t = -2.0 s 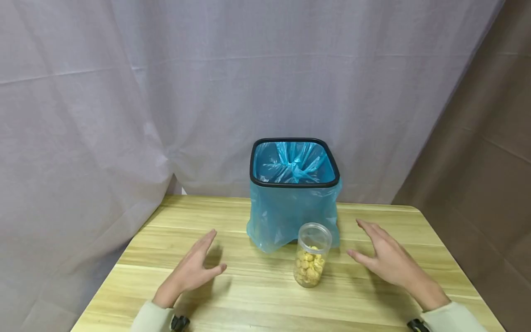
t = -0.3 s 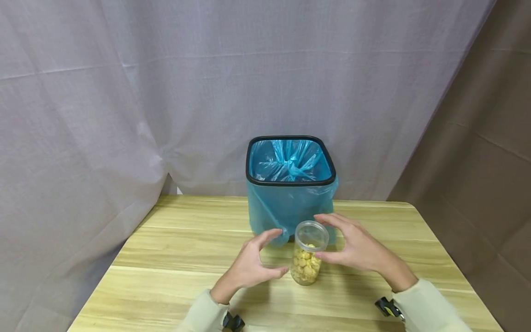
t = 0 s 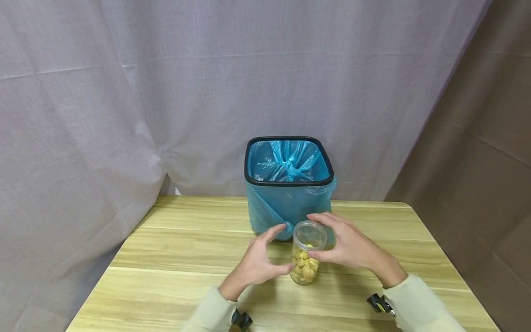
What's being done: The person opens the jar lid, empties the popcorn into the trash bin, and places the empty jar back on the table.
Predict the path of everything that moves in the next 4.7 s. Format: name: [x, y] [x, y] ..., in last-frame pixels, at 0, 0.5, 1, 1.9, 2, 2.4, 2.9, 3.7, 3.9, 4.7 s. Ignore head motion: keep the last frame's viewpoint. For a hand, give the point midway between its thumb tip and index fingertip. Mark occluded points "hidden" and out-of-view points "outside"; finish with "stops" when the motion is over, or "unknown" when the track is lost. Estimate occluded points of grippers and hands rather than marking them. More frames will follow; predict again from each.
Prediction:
clear plastic jar: [307, 255] [303, 253] [290, 249] [276, 247] [273, 248] [265, 249] [262, 252] [264, 266] stops
clear round jar lid: [310, 234] [306, 232] [295, 228] [288, 235] [285, 236] [280, 239] [282, 244] [286, 257] [284, 256] [283, 252]
yellow popcorn: [304, 265] [302, 263] [286, 256] [268, 254] [265, 254] [256, 254] [254, 256] [259, 270] stops
left hand: [299, 242] [301, 241] [304, 243] [289, 248] [285, 248] [275, 249] [274, 251] [279, 265] stops
right hand: [316, 235] [309, 234] [300, 229] [297, 235] [296, 235] [289, 239] [287, 245] [292, 259] [292, 258] [291, 253]

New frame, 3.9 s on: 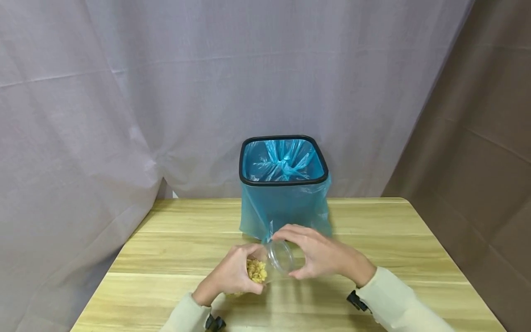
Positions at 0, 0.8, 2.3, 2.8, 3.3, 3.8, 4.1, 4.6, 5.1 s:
clear round jar lid: [281, 255] [280, 252] [284, 256] [285, 253] [283, 253] [285, 253] [284, 254] [283, 254] [296, 252]
right hand: [289, 257] [288, 252] [291, 255] [292, 248] [291, 253] [293, 252] [291, 252] [290, 255] [301, 250]

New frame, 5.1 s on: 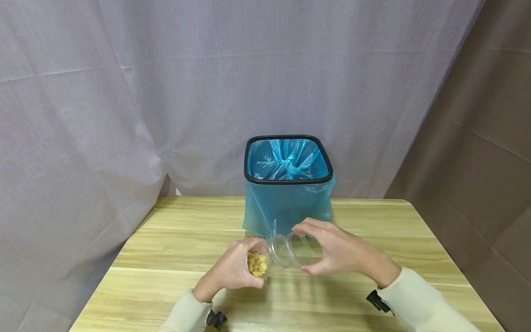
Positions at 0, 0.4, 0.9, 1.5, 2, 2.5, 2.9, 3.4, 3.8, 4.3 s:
clear plastic jar: [261, 261] [251, 259] [237, 259] [230, 261] [218, 255] [198, 217] [204, 182] [212, 160] [212, 155] [215, 150]
clear round jar lid: [300, 250] [319, 249] [331, 261] [330, 285] stops
yellow popcorn: [257, 264] [246, 263] [233, 264] [227, 265] [215, 259] [195, 221] [201, 185] [210, 162] [212, 159] [222, 156]
left hand: [276, 260] [266, 261] [252, 260] [246, 261] [234, 252] [216, 216] [219, 182] [227, 163] [230, 153] [235, 149]
right hand: [305, 249] [322, 249] [335, 260] [335, 282] [340, 267] [352, 194] [332, 164] [321, 161] unknown

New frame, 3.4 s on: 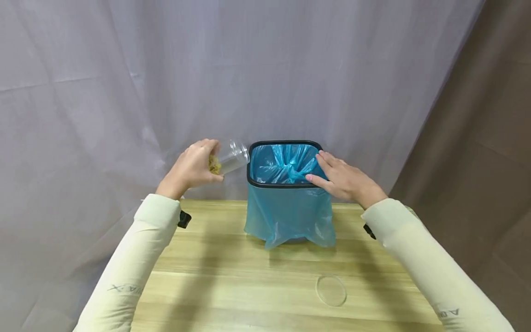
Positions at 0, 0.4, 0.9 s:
clear plastic jar: [216, 163] [216, 158] [219, 153]
yellow popcorn: [213, 165] [215, 162] [225, 159]
left hand: [230, 166] [233, 157] [238, 152]

